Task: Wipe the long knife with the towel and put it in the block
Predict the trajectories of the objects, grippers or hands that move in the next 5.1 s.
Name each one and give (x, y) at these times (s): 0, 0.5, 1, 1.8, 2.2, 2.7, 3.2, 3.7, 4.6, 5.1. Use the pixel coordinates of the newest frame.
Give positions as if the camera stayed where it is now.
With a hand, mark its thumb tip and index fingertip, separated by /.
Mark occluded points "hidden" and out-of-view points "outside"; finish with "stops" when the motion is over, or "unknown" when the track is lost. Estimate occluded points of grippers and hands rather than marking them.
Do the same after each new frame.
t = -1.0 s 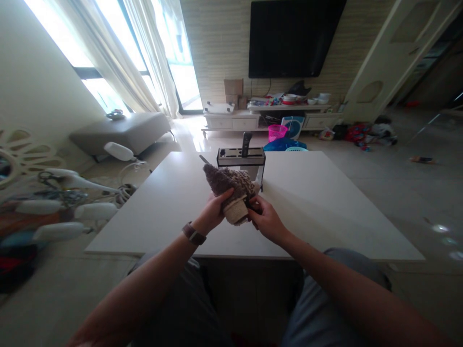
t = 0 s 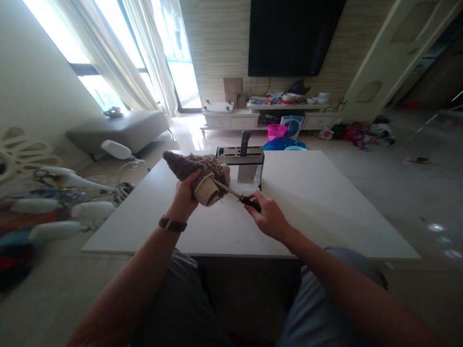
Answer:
brown and beige folded towel: (199, 175) (194, 176) (232, 194) (208, 181) (226, 188) (211, 178) (199, 177) (226, 190) (183, 172) (210, 180)
long thin knife (honing steel) with black handle: (228, 190) (231, 191) (232, 185) (233, 188) (229, 188) (231, 191) (230, 193) (228, 189) (230, 191) (234, 179)
left hand: (202, 171)/(200, 165) (196, 168)/(198, 164) (239, 193)/(236, 186) (210, 173)/(214, 171) (231, 187)/(230, 180) (214, 173)/(213, 170) (203, 170)/(204, 168) (235, 191)/(230, 184) (189, 166)/(189, 164) (215, 178)/(214, 172)
right hand: (245, 207)/(245, 202) (247, 206)/(248, 204) (249, 203)/(248, 200) (247, 205)/(247, 202) (246, 207)/(244, 205) (246, 206)/(248, 204) (248, 205)/(249, 204) (247, 206)/(246, 204) (248, 204)/(249, 203) (250, 193)/(254, 203)

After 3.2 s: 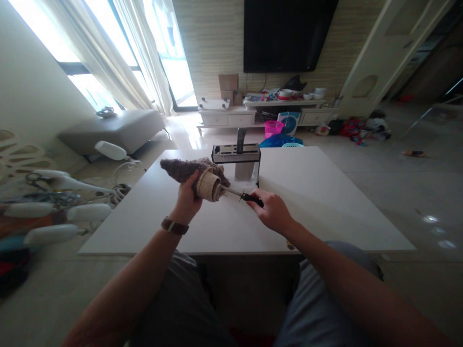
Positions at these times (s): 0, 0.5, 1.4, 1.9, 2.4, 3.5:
brown and beige folded towel: (197, 176) (225, 189) (181, 171) (209, 179) (227, 187) (183, 170)
long thin knife (honing steel) with black handle: (229, 191) (227, 187) (229, 190) (233, 177) (229, 184) (228, 189)
left hand: (201, 169)/(202, 167) (234, 189)/(229, 182) (187, 165)/(187, 163) (214, 177)/(213, 170) (234, 188)/(230, 180) (186, 165)/(187, 163)
right hand: (247, 203)/(248, 202) (247, 204)/(245, 202) (248, 201)/(248, 201) (249, 190)/(253, 200) (244, 199)/(244, 204) (248, 204)/(248, 203)

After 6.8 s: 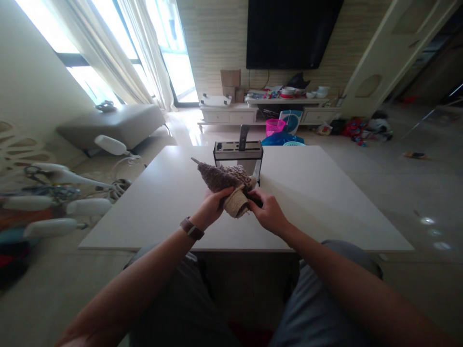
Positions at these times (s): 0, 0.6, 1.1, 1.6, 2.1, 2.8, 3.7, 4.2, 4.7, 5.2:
brown and beige folded towel: (228, 185) (212, 174) (206, 173) (201, 172) (228, 186) (210, 176) (184, 170) (212, 178) (228, 185) (218, 178)
left hand: (235, 188)/(230, 175) (218, 174)/(212, 167) unknown
right hand: (246, 201)/(244, 198) (246, 200)/(247, 199) (245, 203)/(245, 206) (250, 199)/(250, 198) (247, 202)/(247, 199) (249, 201)/(249, 200) (250, 201)/(251, 201) stops

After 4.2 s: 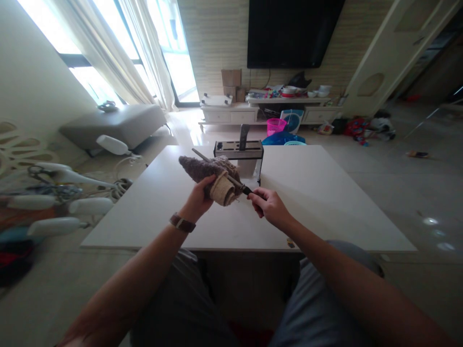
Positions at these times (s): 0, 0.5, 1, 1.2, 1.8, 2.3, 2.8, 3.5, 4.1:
brown and beige folded towel: (212, 177) (228, 184) (217, 177) (203, 172) (188, 170) (194, 169) (229, 186) (213, 176) (181, 167)
long thin knife (honing steel) with black handle: (229, 176) (230, 181) (232, 184) (231, 185) (229, 191) (233, 185) (230, 181) (233, 184) (228, 187)
left hand: (217, 176)/(218, 172) (235, 185)/(229, 174) (225, 176)/(219, 170) (209, 169)/(204, 165) (190, 164)/(191, 162) (193, 164)/(196, 162) (235, 187)/(232, 178) (220, 175)/(214, 167) (186, 162)/(186, 160)
right hand: (248, 194)/(251, 203) (245, 197)/(250, 208) (248, 198)/(250, 204) (248, 198)/(253, 205) (246, 203)/(250, 212) (249, 199)/(257, 206) (246, 199)/(248, 202) (247, 199)/(251, 204) (247, 201)/(254, 207)

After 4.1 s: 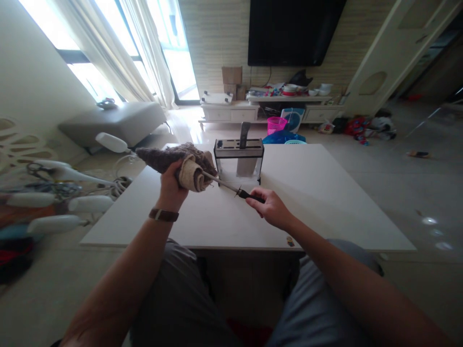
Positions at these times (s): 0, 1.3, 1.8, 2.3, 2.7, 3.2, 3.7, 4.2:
brown and beige folded towel: (179, 164) (227, 183) (210, 171) (188, 164) (191, 167) (228, 183) (226, 182) (197, 168)
left hand: (183, 159)/(184, 157) (233, 183)/(227, 172) (215, 171)/(210, 163) (190, 161)/(189, 159) (190, 161)/(192, 160) (233, 184)/(232, 179) (231, 182)/(226, 173) (198, 164)/(198, 161)

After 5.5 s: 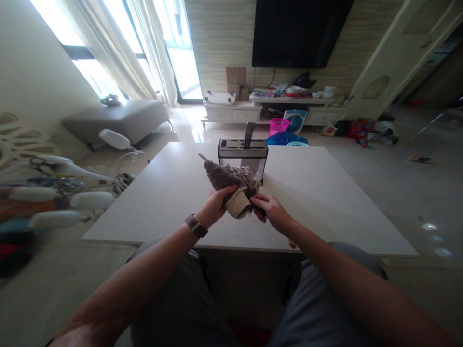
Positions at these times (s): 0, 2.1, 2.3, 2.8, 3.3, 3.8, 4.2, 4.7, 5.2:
brown and beige folded towel: (232, 186) (205, 174) (205, 175) (204, 176) (204, 177) (203, 176) (203, 177) (205, 181) (230, 203)
long thin knife (honing steel) with black handle: (233, 184) (252, 76) (251, 80) (247, 89) (247, 95) (245, 131) (242, 147) (241, 151) (241, 151)
left hand: (238, 186)/(235, 181) (180, 162)/(201, 156) (181, 162)/(204, 157) (181, 163)/(204, 158) (182, 162)/(206, 158) (181, 161)/(204, 156) (181, 162)/(203, 156) (180, 164)/(199, 159) (209, 183)/(224, 179)
right hand: (248, 198)/(254, 208) (261, 49)/(272, 29) unknown

